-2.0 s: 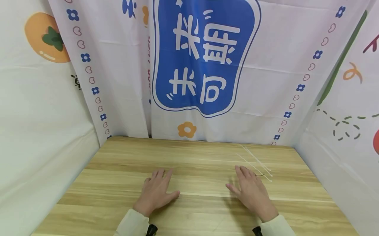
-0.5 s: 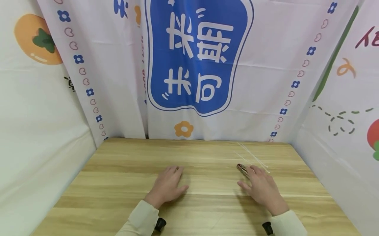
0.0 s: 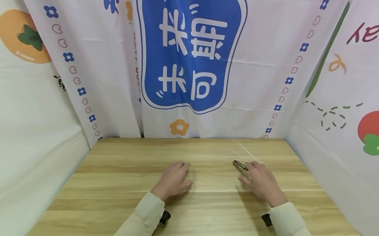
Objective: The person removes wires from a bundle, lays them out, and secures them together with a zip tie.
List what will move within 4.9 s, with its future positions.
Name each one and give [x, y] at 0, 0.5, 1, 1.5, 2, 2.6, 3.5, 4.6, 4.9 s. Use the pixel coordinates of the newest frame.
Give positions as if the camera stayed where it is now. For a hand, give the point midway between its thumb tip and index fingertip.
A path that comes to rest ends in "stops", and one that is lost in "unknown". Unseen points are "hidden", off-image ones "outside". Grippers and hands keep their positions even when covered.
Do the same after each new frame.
bundle of colored wires: [241, 168] [241, 168] [241, 168] [241, 168] [252, 168] [253, 169] [246, 171] hidden hidden
left hand: [185, 173] [193, 170] [206, 169] [222, 167] [235, 164] [235, 168] [229, 169] [213, 170] [210, 172]
right hand: [236, 169] [241, 170] [243, 171] [244, 171] [244, 173] [242, 175] [236, 172] [219, 169] [216, 170]

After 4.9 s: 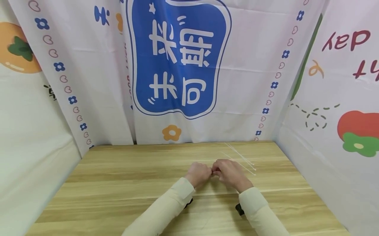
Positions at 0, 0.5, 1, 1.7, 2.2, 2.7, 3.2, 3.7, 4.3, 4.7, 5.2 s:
bundle of colored wires: hidden [205, 176] [197, 182] [183, 186] [180, 188] [179, 189] [180, 187] [179, 188] [178, 190] stops
thin red wire: hidden hidden [202, 180] [198, 184] [197, 186] [195, 186] [192, 183] stops
left hand: [202, 176] [196, 180] [188, 185] [175, 190] [170, 192] [170, 193] [170, 191] [169, 193] [168, 195] [169, 197] [171, 196]
right hand: [208, 174] [203, 176] [203, 180] [205, 182] [205, 183] [204, 185] [196, 189] [195, 181] [201, 180] [203, 179] [200, 182]

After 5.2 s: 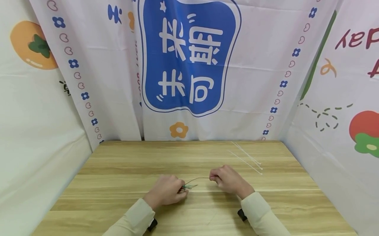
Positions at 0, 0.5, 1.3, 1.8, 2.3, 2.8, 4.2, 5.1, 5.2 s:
bundle of colored wires: [185, 187] [184, 187] [181, 174] [180, 175] [180, 176] [179, 180] [177, 182] [175, 182] [173, 182]
left hand: [177, 191] [178, 189] [176, 178] [174, 182] [174, 182] [178, 181] [177, 187] [171, 187] [169, 187]
right hand: [206, 179] [208, 180] [212, 180] [214, 178] [216, 178] [218, 179] [220, 178] [223, 178] [224, 178]

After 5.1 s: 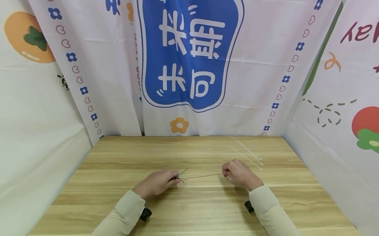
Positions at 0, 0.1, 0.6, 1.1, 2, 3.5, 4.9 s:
bundle of colored wires: [175, 178] [173, 178] [165, 173] [159, 173] [149, 173] [146, 174] [162, 178]
thin red wire: [198, 176] [198, 176] [197, 174] [197, 174] [196, 174] [207, 189] [199, 164]
left hand: [171, 182] [170, 182] [165, 179] [159, 178] [151, 179] [141, 179] [158, 181]
right hand: [223, 174] [224, 174] [227, 174] [232, 173] [233, 173] [229, 175] [216, 175]

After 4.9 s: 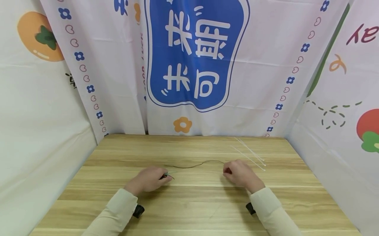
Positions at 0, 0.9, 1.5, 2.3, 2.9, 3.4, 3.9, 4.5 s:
bundle of colored wires: [165, 176] [178, 179] [183, 181] [186, 183] [182, 182] [179, 179] [180, 177] [177, 169]
left hand: [162, 179] [174, 183] [179, 185] [180, 186] [176, 186] [173, 183] [175, 181] [172, 175]
right hand: [219, 175] [202, 179] [190, 180] [189, 182] [191, 181] [203, 174] [209, 175] [208, 178]

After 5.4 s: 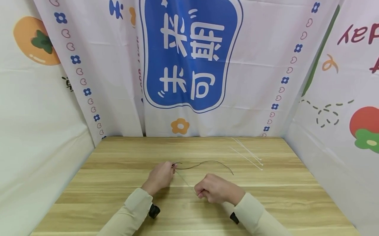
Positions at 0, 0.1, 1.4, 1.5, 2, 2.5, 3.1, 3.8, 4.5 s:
bundle of colored wires: [174, 165] [173, 165] [174, 173] [174, 173] [175, 177] [175, 175] [176, 173] [176, 172] [169, 172]
thin green wire: [185, 182] [185, 182] [198, 179] [198, 178] [199, 180] [198, 178] [198, 175] stops
left hand: [170, 170] [170, 170] [172, 176] [173, 175] [173, 181] [172, 176] [172, 175] [173, 175] [165, 177]
right hand: [197, 193] [198, 195] [218, 179] [219, 179] [220, 179] [219, 180] [213, 180] [213, 176] [223, 174]

